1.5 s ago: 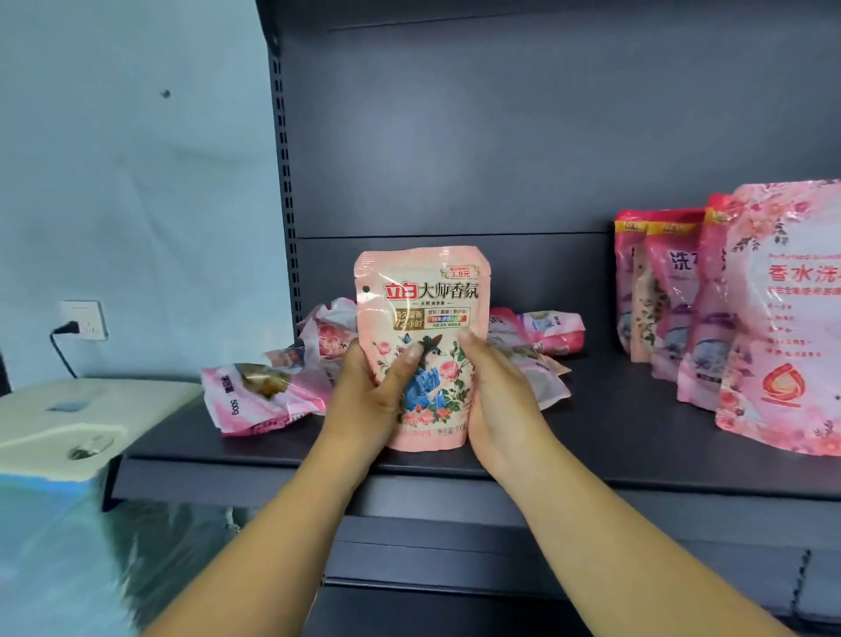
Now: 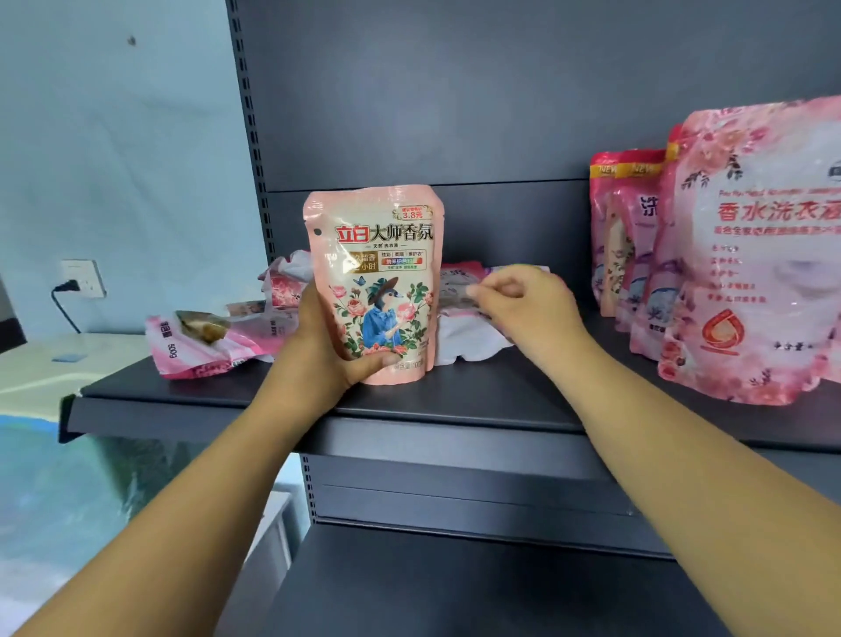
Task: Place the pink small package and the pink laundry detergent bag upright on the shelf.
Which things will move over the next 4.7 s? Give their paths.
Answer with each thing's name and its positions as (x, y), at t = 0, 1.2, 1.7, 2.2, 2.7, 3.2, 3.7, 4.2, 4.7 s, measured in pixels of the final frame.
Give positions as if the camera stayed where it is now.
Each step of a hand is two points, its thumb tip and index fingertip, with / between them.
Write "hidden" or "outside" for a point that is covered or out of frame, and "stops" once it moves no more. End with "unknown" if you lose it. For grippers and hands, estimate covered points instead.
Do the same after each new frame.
medium peach floral pouch: (377, 285) (372, 246) stops
bright pink laundry detergent bag: (520, 284) (520, 284) (508, 283) (521, 287) (531, 305) (542, 322) (542, 254) (452, 239) (479, 220)
bright pink laundry detergent bag: (463, 315) (467, 300) (458, 291) (460, 283) (463, 288) (463, 288) (474, 293) stops
left hand: (397, 355)/(342, 278) (483, 307)/(449, 286) (470, 297)/(442, 305) (468, 291)/(452, 296) (473, 295)/(464, 293) (473, 296)/(468, 293) (476, 235)/(469, 268) (462, 184)/(462, 194) (478, 184)/(477, 178)
right hand: (463, 282)/(469, 290) (473, 303)/(477, 300) (520, 259)/(518, 281) (548, 277)/(544, 282) (528, 263)/(536, 286) (517, 284)/(524, 307) (542, 206)/(558, 233) (465, 215)/(475, 190) (494, 188)/(490, 193)

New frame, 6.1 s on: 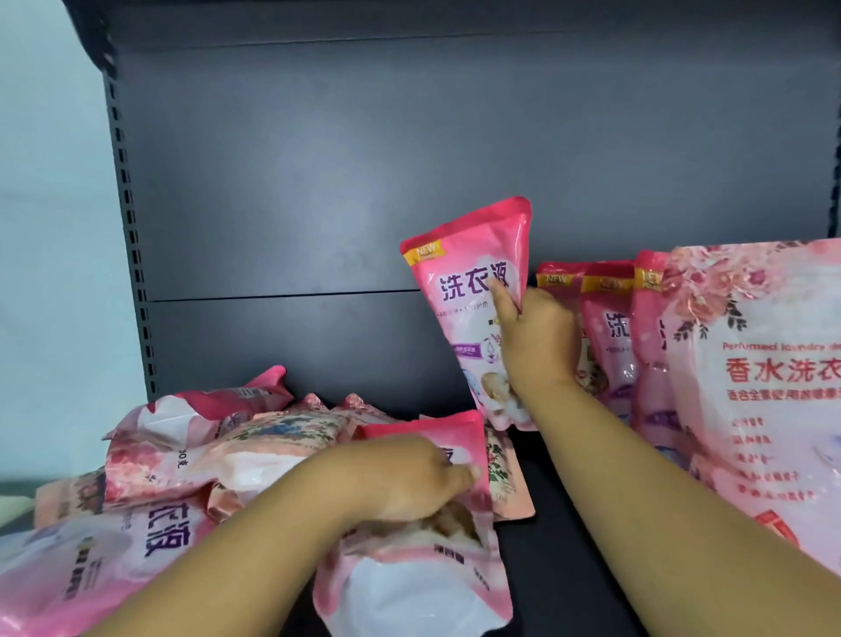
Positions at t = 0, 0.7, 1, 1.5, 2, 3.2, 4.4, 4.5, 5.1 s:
bright pink laundry detergent bag: (476, 315) (464, 329) (468, 346) (479, 344) stops
bright pink laundry detergent bag: (414, 532) (414, 532) (414, 532) (414, 532) (414, 532) (465, 620) (307, 378) (313, 409) (328, 435)
small peach floral pouch: (506, 475) (506, 475) (506, 475) (506, 475) (506, 475) (506, 475) (506, 475) (506, 475) (502, 509)
left hand: (478, 455)/(445, 492) (496, 423)/(487, 453) (489, 434)/(477, 448) (470, 396)/(491, 431) (487, 403)/(494, 428) (437, 492)/(455, 464) (289, 303)/(304, 328) (297, 375)/(300, 379) (496, 367)/(509, 401)
right hand: (495, 271)/(515, 306) (474, 300)/(476, 330) (478, 307)/(481, 327) (487, 307)/(492, 319) (489, 325)/(494, 351) (472, 452)/(494, 480) (328, 360)/(328, 373) (321, 393)/(319, 403) (497, 444)/(518, 447)

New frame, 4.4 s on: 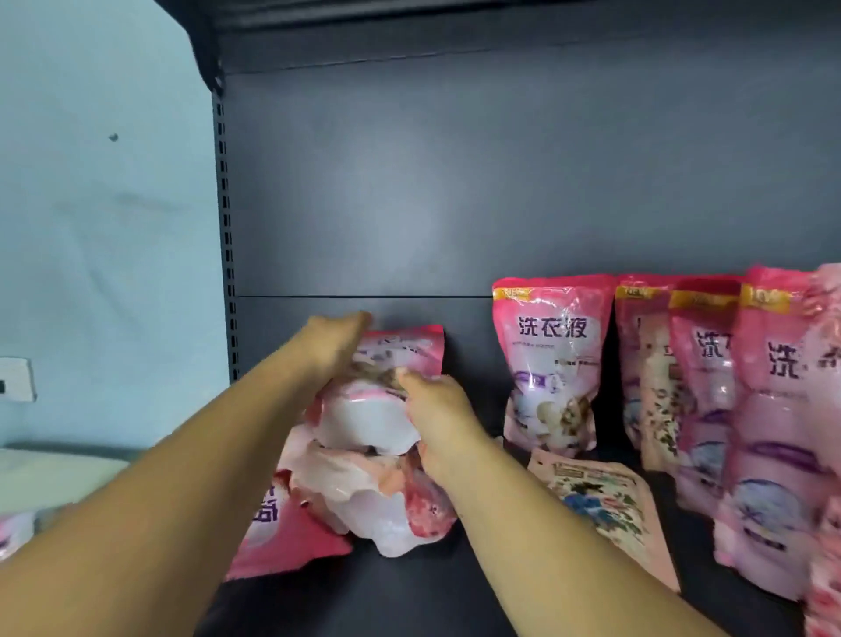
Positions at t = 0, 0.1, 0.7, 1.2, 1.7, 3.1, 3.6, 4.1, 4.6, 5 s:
bright pink laundry detergent bag: (381, 387) (381, 417) (395, 443) (395, 443) (395, 443) (395, 443) (401, 439) (433, 374) (537, 381) (585, 398)
small peach floral pouch: (605, 510) (605, 510) (565, 530) (576, 526) (599, 449) (613, 435) (498, 431) stops
left hand: (365, 317)/(376, 340) (365, 384)/(365, 387) (565, 390)/(578, 425) (522, 402)/(541, 449) (540, 397)/(541, 425) (369, 368)/(349, 395) (400, 404)/(362, 437) (416, 326)/(406, 357) (503, 303)/(516, 314) (557, 336)/(554, 339)
right hand: (396, 371)/(397, 384) (386, 402)/(385, 412) (559, 468)/(579, 473) (577, 458)/(578, 454) (618, 393)/(613, 380) (540, 413)/(594, 365) (424, 399)/(433, 417) (454, 338)/(427, 348) (536, 318)/(542, 302) (584, 339)/(596, 329)

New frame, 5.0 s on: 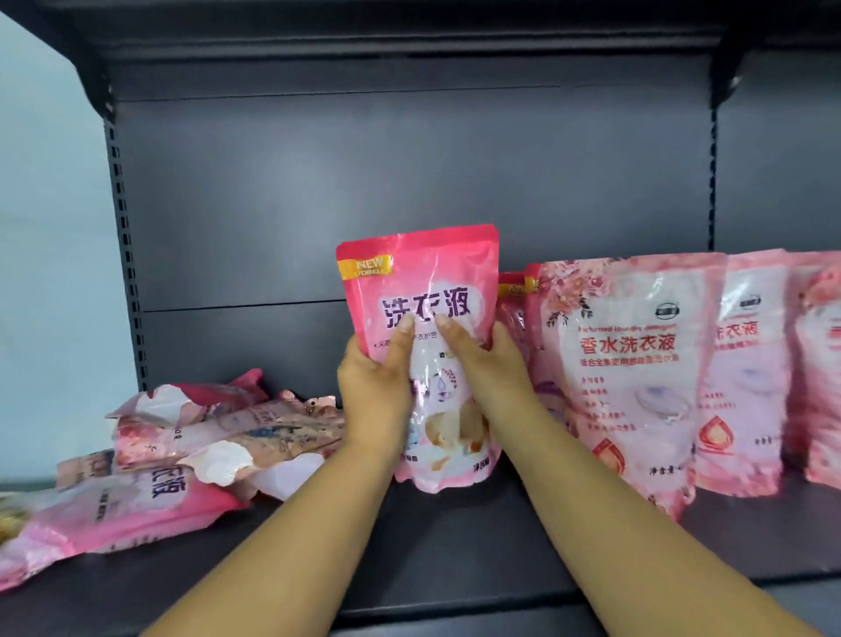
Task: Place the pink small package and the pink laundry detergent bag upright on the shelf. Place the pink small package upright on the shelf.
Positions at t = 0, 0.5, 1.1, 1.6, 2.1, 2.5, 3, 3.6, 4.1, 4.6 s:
medium peach floral pouch: (263, 447) (263, 447) (263, 447) (263, 447) (247, 440) (237, 504) (256, 462) (467, 428) (462, 403) (463, 403)
bright pink laundry detergent bag: (427, 357) (460, 380) (452, 372) (460, 371) (407, 331) stops
left hand: (408, 314)/(406, 317) (436, 355)/(450, 367) (425, 355)/(438, 368) (438, 374)/(445, 390) (278, 421)/(278, 401) outside/(274, 523) (210, 482)/(242, 494) (444, 399)/(449, 392) (439, 379)/(437, 385) (368, 400)/(363, 426)
right hand: (427, 315)/(450, 309) (467, 342)/(496, 338) (471, 355)/(483, 361) (471, 368)/(477, 387) (418, 447)/(430, 461) (323, 448)/(343, 467) (306, 434)/(306, 436) (467, 382)/(486, 387) (470, 373)/(494, 375) (467, 410)/(496, 401)

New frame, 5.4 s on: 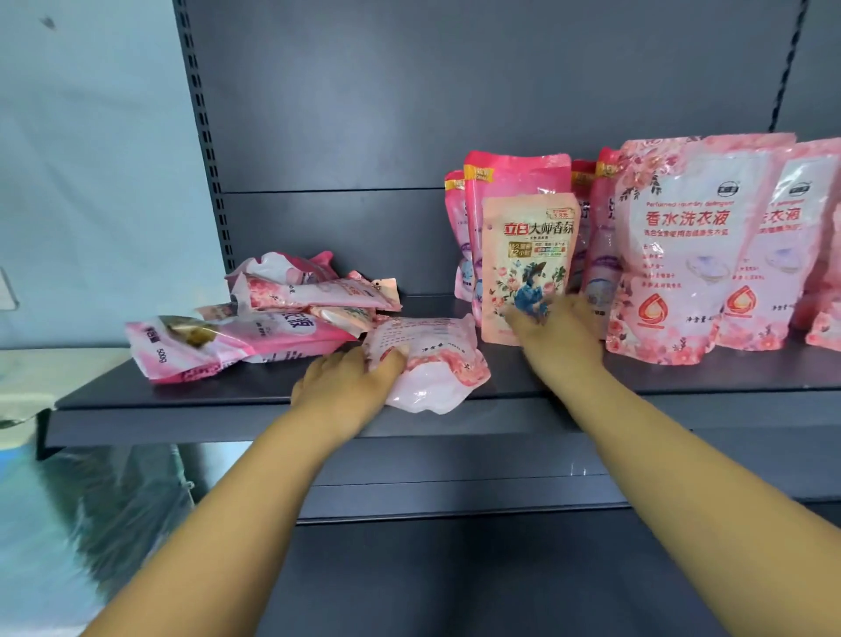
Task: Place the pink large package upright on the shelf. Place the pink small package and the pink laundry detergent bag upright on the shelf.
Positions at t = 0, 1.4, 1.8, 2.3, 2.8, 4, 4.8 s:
medium peach floral pouch: (528, 267) hidden hidden hidden (498, 257) stops
large pale pink perfumed detergent pouch: (427, 361) (563, 226) (551, 250) (546, 252) (562, 248) stops
small peach floral pouch: (381, 292) (381, 292) (381, 292) (381, 292) (381, 292) (383, 279) (338, 230)
left hand: (408, 344)/(377, 352) (555, 219)/(542, 217) (528, 244)/(518, 238) (511, 275)/(491, 265) (312, 334)/(310, 323) (345, 291)/(334, 279) (324, 198)/(342, 212)
right hand: (503, 302)/(537, 301) (590, 215)/(598, 218) (577, 237)/(580, 245) (581, 282)/(587, 284) (411, 342)/(439, 338) (394, 285)/(396, 283) (350, 147)/(358, 168)

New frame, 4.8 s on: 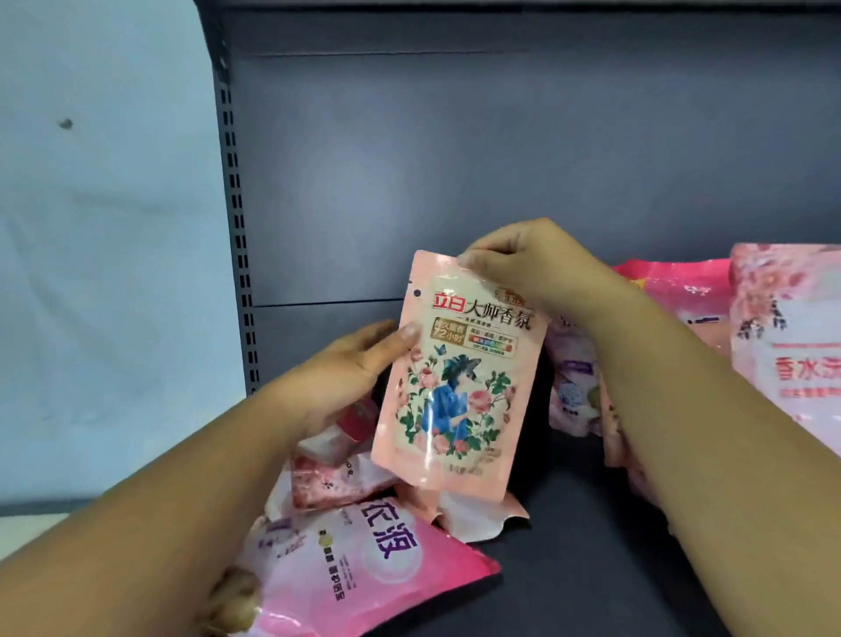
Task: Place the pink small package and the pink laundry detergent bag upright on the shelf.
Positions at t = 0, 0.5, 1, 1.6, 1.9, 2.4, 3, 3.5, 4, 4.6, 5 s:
small peach floral pouch: (460, 377) (478, 319) (491, 357) (487, 378) stops
small peach floral pouch: (467, 512) (467, 512) (467, 512) (467, 512) (479, 493) (507, 332) (529, 373) (523, 374) (527, 373) outside outside
bright pink laundry detergent bag: (335, 571) (335, 571) (335, 571) (335, 571) (335, 571) (335, 571) (335, 571) (335, 571) (335, 571) outside outside
left hand: (430, 326)/(434, 334) (456, 291)/(468, 295) (484, 360)/(473, 356) (468, 449)/(449, 436) (460, 496)/(438, 510) (482, 334)/(512, 412) (507, 360)/(516, 359) (493, 336)/(465, 340) (345, 441)/(326, 461) outside outside
right hand: (459, 254)/(462, 278) (502, 322)/(493, 311) (511, 373)/(512, 361) (476, 433)/(495, 446) (473, 469)/(483, 474) (523, 343)/(554, 330) (547, 378)/(543, 370) (544, 375)/(540, 375) (509, 407)/(541, 406) outside outside

